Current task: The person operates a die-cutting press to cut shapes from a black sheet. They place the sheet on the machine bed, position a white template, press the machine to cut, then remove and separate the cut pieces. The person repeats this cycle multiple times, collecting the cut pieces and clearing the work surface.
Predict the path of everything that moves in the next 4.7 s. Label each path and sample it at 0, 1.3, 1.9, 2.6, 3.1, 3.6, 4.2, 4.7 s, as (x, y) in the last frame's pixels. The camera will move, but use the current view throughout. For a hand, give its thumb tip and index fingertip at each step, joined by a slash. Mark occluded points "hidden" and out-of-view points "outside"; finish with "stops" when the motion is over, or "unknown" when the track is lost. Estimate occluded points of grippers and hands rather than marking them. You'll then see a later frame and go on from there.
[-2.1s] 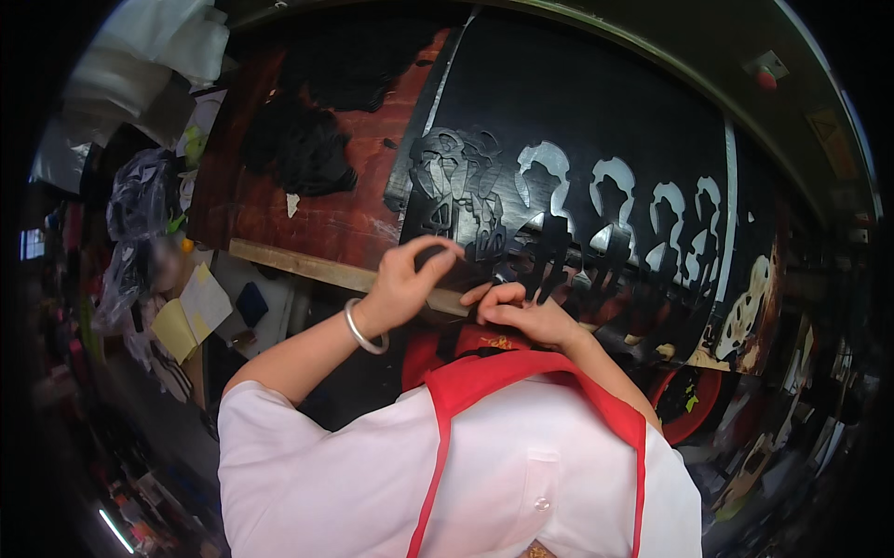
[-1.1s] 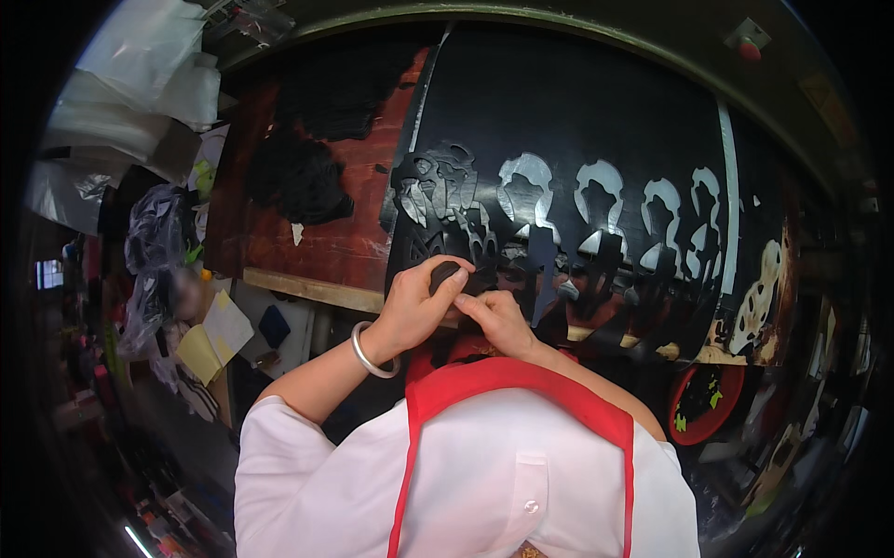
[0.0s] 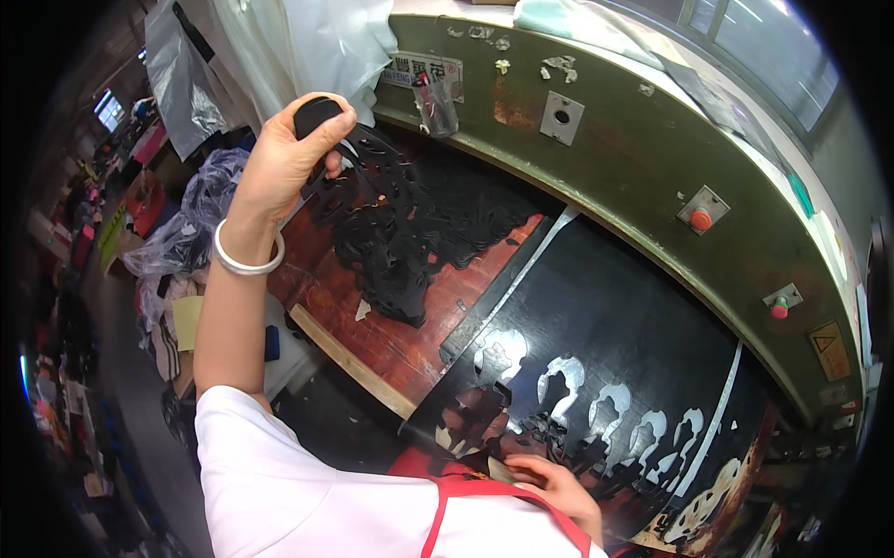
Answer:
white cutting die template: (705, 502) (699, 502) (697, 501) (706, 504) (587, 327) (574, 288) stops
black sheet with cutouts: (594, 370) (617, 384) (608, 381) (600, 396) (612, 369) (612, 369) (618, 331) (617, 339)
bunch of black cut pieces: (356, 174) hidden hidden (403, 270) stops
red wooden sliding press table: (531, 342) (531, 342) (531, 342) (531, 342) (531, 342) (531, 342) (547, 354) (561, 341)
left hand: (345, 113)/(348, 116) (519, 327)/(533, 301) (493, 314)/(507, 291) (514, 348)/(528, 320) (518, 348)/(528, 316) (534, 307)/(545, 283) (532, 274)/(520, 269) (518, 293)/(504, 298)
right hand: (515, 488)/(509, 463) (654, 525)/(675, 526) (678, 526)/(698, 516) (708, 532)/(709, 506) (569, 377)/(612, 340) (627, 324)/(667, 311) (753, 311)/(785, 336) (710, 421)/(699, 427)

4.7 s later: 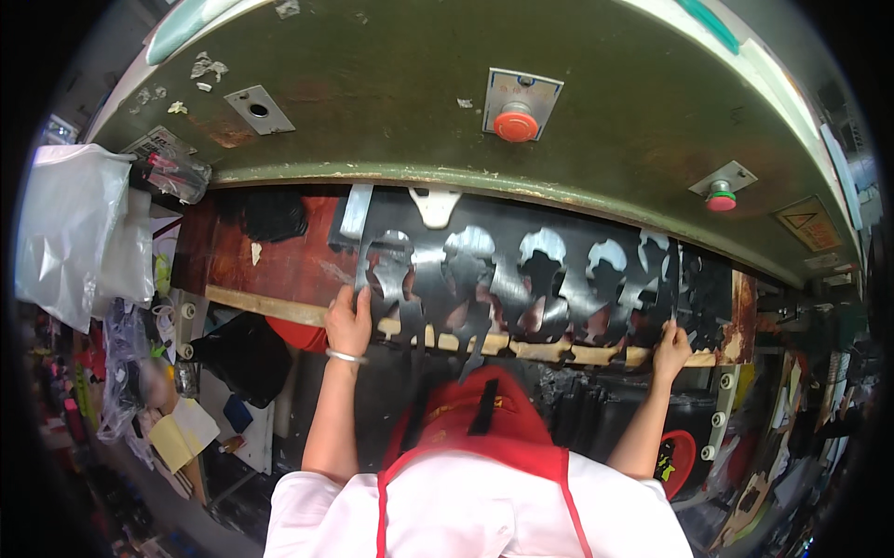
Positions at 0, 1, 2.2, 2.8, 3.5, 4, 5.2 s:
white cutting die template: (434, 205) (424, 308) (482, 274) (497, 206) (497, 206) (497, 206) (544, 260)
black sheet with cutouts: (517, 272) (505, 321) (505, 321) (507, 275) (509, 263) (504, 308) (495, 313)
red wooden sliding press table: (475, 279) (453, 316) (453, 316) (478, 280) (484, 267) (476, 303) (474, 315)
left hand: (364, 292)/(356, 303) (409, 207)/(402, 206) (370, 332)/(365, 298) (357, 279)/(346, 276) (351, 264)/(350, 273) (349, 344)/(352, 357) (342, 372)/(343, 385)
right hand: (672, 321)/(661, 331) (499, 353)/(522, 323) (471, 339)/(514, 280) (692, 191)/(744, 209) (668, 308)/(659, 316) (505, 301)/(544, 242) (527, 308)/(581, 253)

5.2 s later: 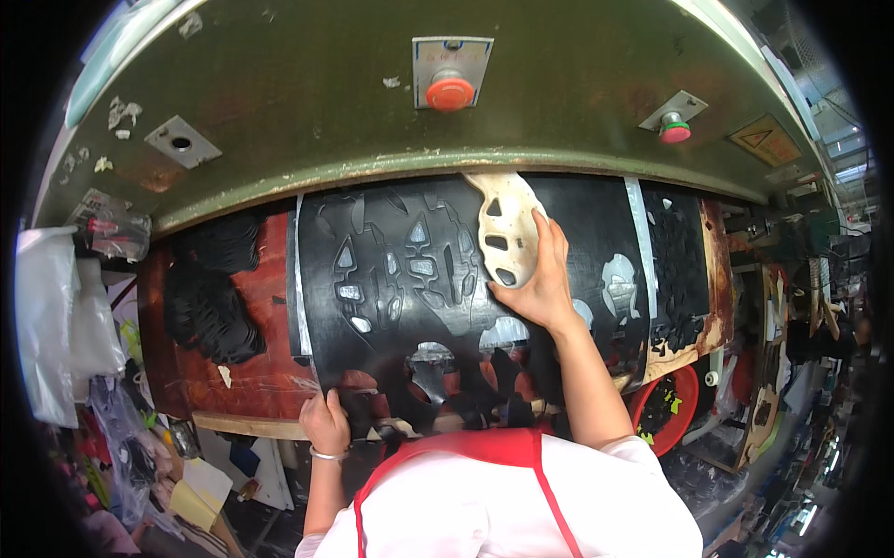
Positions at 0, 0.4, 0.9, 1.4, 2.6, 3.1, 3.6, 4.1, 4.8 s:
white cutting die template: (506, 227) (509, 195) (509, 195) (509, 195) (589, 244) (694, 359) (617, 283) (572, 224) hidden
black sheet with cutouts: (468, 293) (454, 258) (481, 220) (435, 246) (471, 299) (471, 299) (471, 299) (467, 296) (453, 244)
red wooden sliding press table: (447, 300) (441, 261) (371, 237) (332, 274) (477, 320) (477, 320) (477, 320) (459, 302) (443, 261)
left hand: (330, 391)/(335, 404) (310, 297)/(316, 310) (334, 261)/(328, 266) (337, 309)/(339, 318) (391, 344)/(369, 313) (355, 352)/(339, 322) (352, 354)/(337, 324) (310, 344)/(301, 321) (306, 265)/(301, 266)
right hand: (500, 280)/(542, 213) (630, 120)/(695, 137) (643, 220)/(650, 227) (650, 246)/(658, 243) (606, 309)/(623, 274) (709, 382)/(694, 346) (579, 341)/(617, 308) (543, 258)/(599, 222) (619, 129)/(689, 138)

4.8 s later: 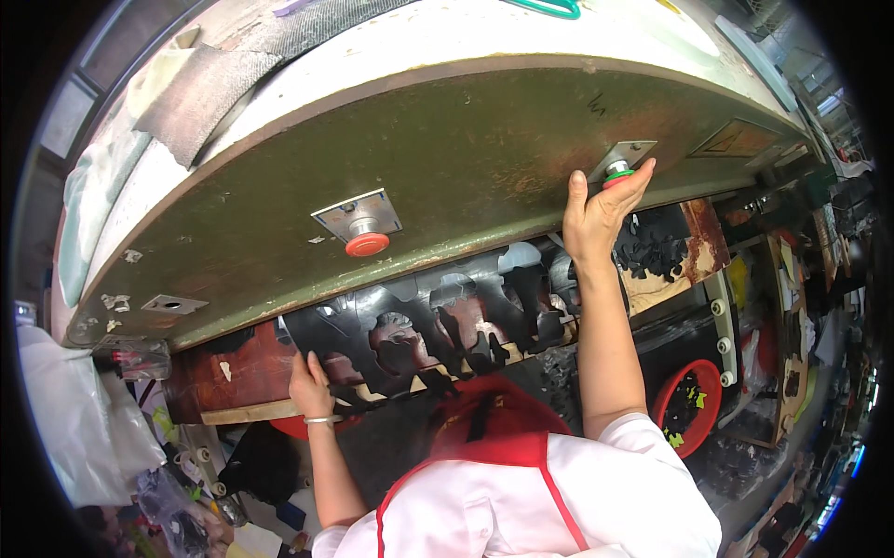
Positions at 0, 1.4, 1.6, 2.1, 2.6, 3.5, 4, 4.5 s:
white cutting die template: hidden (561, 324) (590, 333) (676, 302) (687, 349) (698, 448) stops
black sheet with cutouts: (433, 321) outside outside (457, 464) (478, 411) stops
bunch of black cut pieces: hidden hidden hidden hidden hidden (561, 378) (505, 330) (515, 409)
red wooden sliding press table: (433, 328) (369, 526) stops
left hand: (311, 356)/(307, 355) (373, 437)/(363, 428) (568, 401)/(555, 384) (561, 408)/(561, 390) (568, 428)/(584, 412) (571, 411)/(561, 407) (452, 283)/(468, 252) (550, 460)/(549, 449)
right hand: (570, 176)/(649, 164) (545, 348)/(581, 311) (590, 375)/(616, 327) (669, 351)/(686, 326) (671, 374)/(701, 355) (563, 456)/(576, 440) (540, 459)/(559, 434) (567, 395)/(562, 412)

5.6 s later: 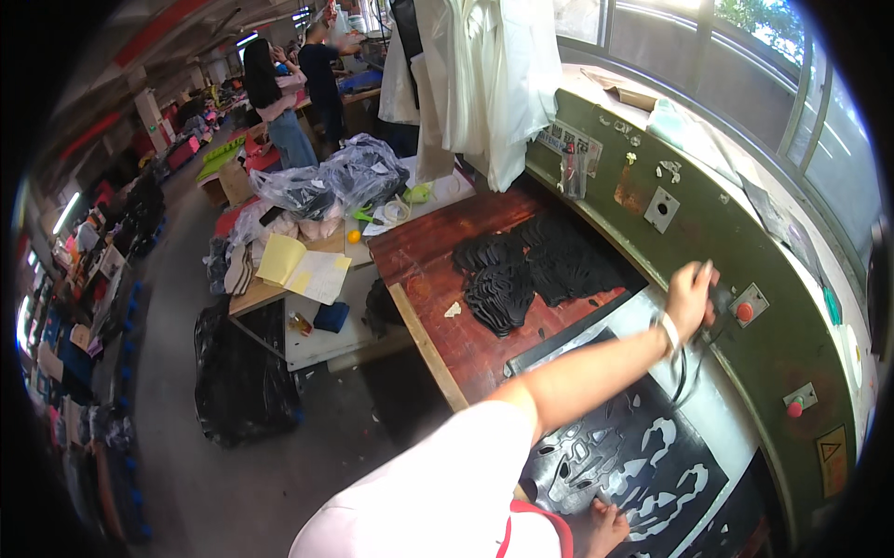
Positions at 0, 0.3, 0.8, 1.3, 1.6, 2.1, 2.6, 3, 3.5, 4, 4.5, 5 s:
bunch of black cut pieces: (703, 335) (681, 222) (605, 424) (608, 422) (618, 425) (645, 332) (633, 289) (572, 391) (584, 374) (585, 372) (601, 352) (545, 157)
left hand: (706, 261)/(713, 282) (749, 281)/(745, 280) (557, 504)/(582, 491) (590, 494)/(599, 486) (616, 436)/(614, 443) (641, 270)/(649, 286) (622, 333)/(641, 329) (513, 461)/(538, 456) (574, 396)/(579, 392) (591, 395)/(601, 394) (616, 311)/(611, 320) (575, 96)/(578, 106)
right hand: (610, 505)/(604, 504) (606, 497)/(598, 497) (603, 486)/(598, 486) (600, 497)/(596, 497) (586, 497)/(583, 498) (582, 479)/(566, 490) (556, 468)/(545, 466) (568, 472)/(554, 476) (561, 472)/(556, 475) (581, 438)/(562, 442) (558, 433)/(558, 442) (538, 454)/(548, 450)

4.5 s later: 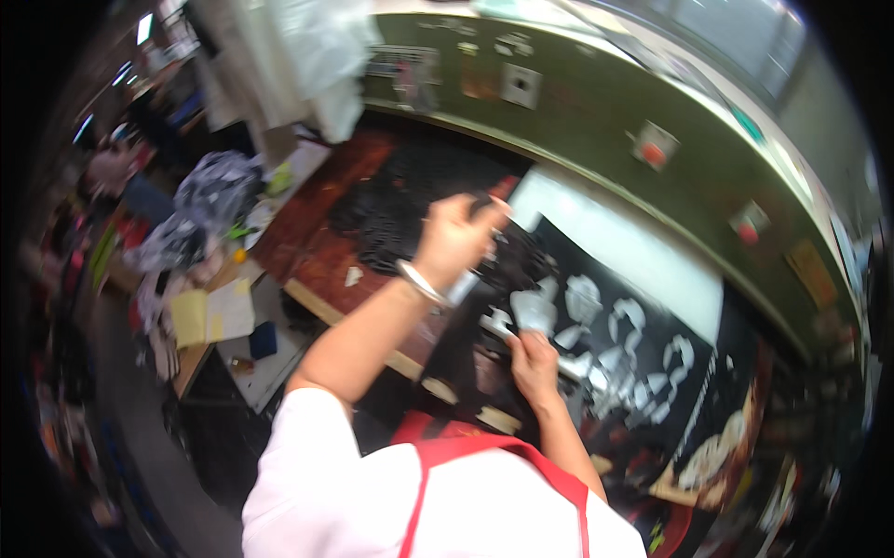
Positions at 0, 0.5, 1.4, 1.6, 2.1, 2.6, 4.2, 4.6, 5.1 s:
black sheet with cutouts: (580, 356) (580, 356) (572, 353) (578, 366) (558, 380) (527, 476) (223, 449) stops
bunch of black cut pieces: (510, 251) (355, 82) (389, 223) (386, 226) hidden hidden hidden hidden hidden
left hand: (506, 202)/(506, 214) (351, 3)/(366, 13) (415, 241)/(433, 230) (432, 276)/(433, 253) (467, 331)/(468, 313) (555, 392)/(556, 378) outside outside outside
right hand: (513, 345)/(518, 354) (504, 376)/(512, 366) (624, 403)/(620, 403) (664, 436)/(666, 438) (661, 458)/(662, 461) outside (189, 548)/(187, 545) unknown

